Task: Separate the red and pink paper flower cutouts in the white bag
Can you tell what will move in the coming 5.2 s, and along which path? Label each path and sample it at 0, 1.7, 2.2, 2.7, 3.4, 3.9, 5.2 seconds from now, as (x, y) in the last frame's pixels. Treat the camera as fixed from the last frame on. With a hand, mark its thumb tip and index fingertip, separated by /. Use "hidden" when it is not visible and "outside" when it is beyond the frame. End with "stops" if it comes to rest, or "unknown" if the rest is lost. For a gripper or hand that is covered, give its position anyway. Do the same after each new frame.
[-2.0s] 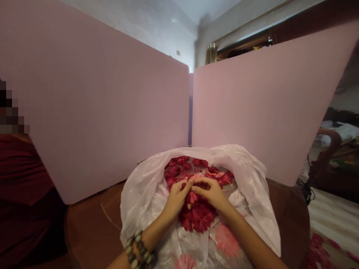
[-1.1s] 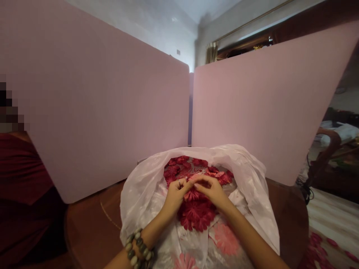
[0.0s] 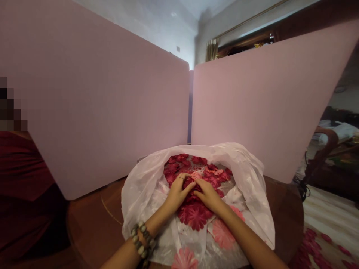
pile of red paper flower cutouts: (196, 205) (230, 174) hidden hidden hidden hidden hidden
small stack of red paper flower cutouts: hidden hidden hidden (194, 193) (192, 182) (195, 186) (194, 182)
left hand: (194, 182)/(194, 178) (199, 187)/(196, 177) (203, 206)/(206, 195) (201, 188)/(194, 199) (191, 175)/(187, 185) (196, 186)/(190, 185) (190, 176)/(188, 180)
right hand: (195, 192)/(190, 188) (231, 179)/(227, 168) unknown

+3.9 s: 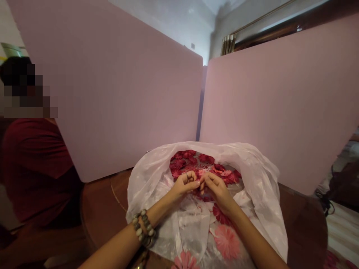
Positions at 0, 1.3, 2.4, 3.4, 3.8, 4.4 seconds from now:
red paper flower cutout: hidden hidden hidden hidden (197, 179) (193, 209)
left hand: (201, 183)/(194, 182) (195, 172)/(193, 176) (201, 176)/(200, 183) (203, 180)/(200, 179) (193, 170)/(190, 172) (197, 173)/(201, 177)
right hand: (203, 178)/(202, 184) (200, 177)/(202, 183) (199, 180)/(203, 184) (198, 183)/(204, 187) (197, 192)/(205, 193) (199, 180)/(201, 183)

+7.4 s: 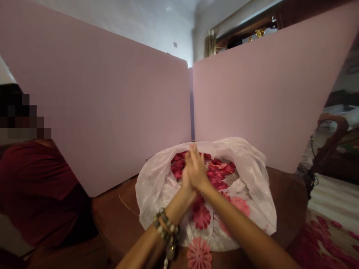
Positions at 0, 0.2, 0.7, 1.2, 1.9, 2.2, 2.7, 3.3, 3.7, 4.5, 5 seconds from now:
small stack of red paper flower cutouts: hidden (204, 177) (201, 174) (202, 176) (199, 179) (202, 182) (206, 182) (208, 185) (200, 178) stops
left hand: (203, 159)/(219, 178) (208, 170)/(214, 165) (203, 175)/(198, 175) (198, 174)/(198, 175) (197, 182)/(193, 180) (201, 184)/(199, 187) (199, 179)/(200, 178) (205, 187)/(204, 182) (196, 176)/(192, 175) (198, 176)/(196, 178) (202, 179)/(196, 183)
right hand: (186, 152)/(189, 145) (210, 148)/(209, 144) (202, 177)/(200, 176) (205, 171)/(211, 181) (209, 169)/(212, 178) (201, 181)/(199, 180) (201, 179)/(204, 186) (198, 183)/(205, 189) (200, 182)/(202, 183) (205, 175)/(203, 175) (202, 183)/(204, 180)

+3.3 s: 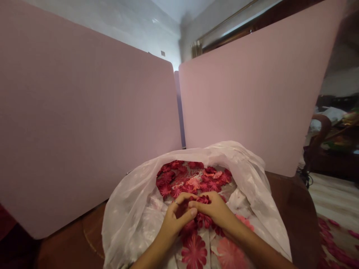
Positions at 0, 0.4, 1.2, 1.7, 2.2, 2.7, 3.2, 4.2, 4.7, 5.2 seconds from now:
small stack of red paper flower cutouts: (201, 205) (189, 197) (188, 195) (189, 196) (193, 205) (190, 193) (184, 191) (185, 198) (188, 197) (191, 196)
left hand: (196, 210)/(195, 201) (184, 194)/(180, 193) (187, 195)/(184, 196) (191, 199)/(185, 203) (192, 208)/(187, 208) (184, 195)/(183, 200) (182, 192)/(180, 192) (187, 199)/(181, 208) (182, 206)/(176, 202) (177, 189)/(173, 188)
right hand: (187, 204)/(197, 210) (188, 204)/(192, 203) (195, 193)/(194, 192) (191, 206)/(194, 199) (192, 213)/(194, 204) (195, 196)/(196, 194) (198, 189)/(205, 191) (198, 194)/(199, 194) (197, 190)/(202, 194) (185, 237)/(189, 237)

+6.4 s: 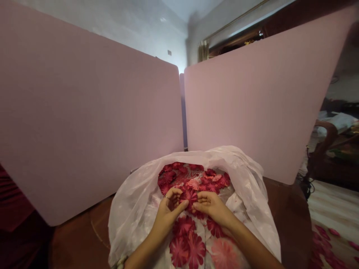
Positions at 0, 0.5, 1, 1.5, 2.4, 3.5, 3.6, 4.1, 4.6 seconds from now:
small stack of red paper flower cutouts: (189, 198) (190, 198) (191, 198) (189, 203) (187, 203) (195, 203) (196, 203) (195, 205) (193, 209)
left hand: (189, 201)/(183, 196) (191, 201)/(186, 206) (191, 201)/(187, 205) (188, 200)/(189, 200) (188, 198)/(183, 196) (196, 210)/(192, 200) (198, 213)/(193, 199) (195, 208)/(193, 199) (194, 208)/(191, 211)
right hand: (190, 206)/(194, 203) (188, 204)/(194, 207) (192, 200)/(194, 203) (190, 203)/(193, 211) (191, 209)/(197, 211) (192, 205)/(198, 213) (193, 203)/(199, 211) (191, 203)/(206, 214) (187, 210)/(207, 217)

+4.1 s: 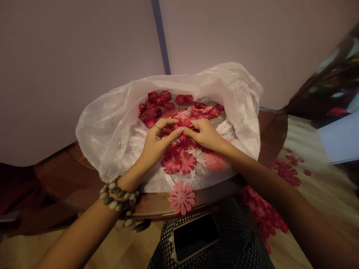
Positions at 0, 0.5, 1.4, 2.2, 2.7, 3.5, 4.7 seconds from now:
small stack of red paper flower cutouts: (182, 129) (180, 132) (176, 131) (176, 124) (177, 130) (180, 129) (179, 123)
left hand: (183, 131)/(180, 124) (181, 130)/(178, 134) (173, 121)/(167, 135) (180, 129)/(177, 134) (177, 127)/(169, 143) (183, 131)/(181, 132) (172, 121)/(175, 127)
right hand: (178, 128)/(195, 136) (174, 133)/(196, 138) (183, 119)/(193, 123) (184, 119)/(189, 102) (178, 124)/(186, 130) (177, 121)/(196, 129) (178, 116)/(189, 131)

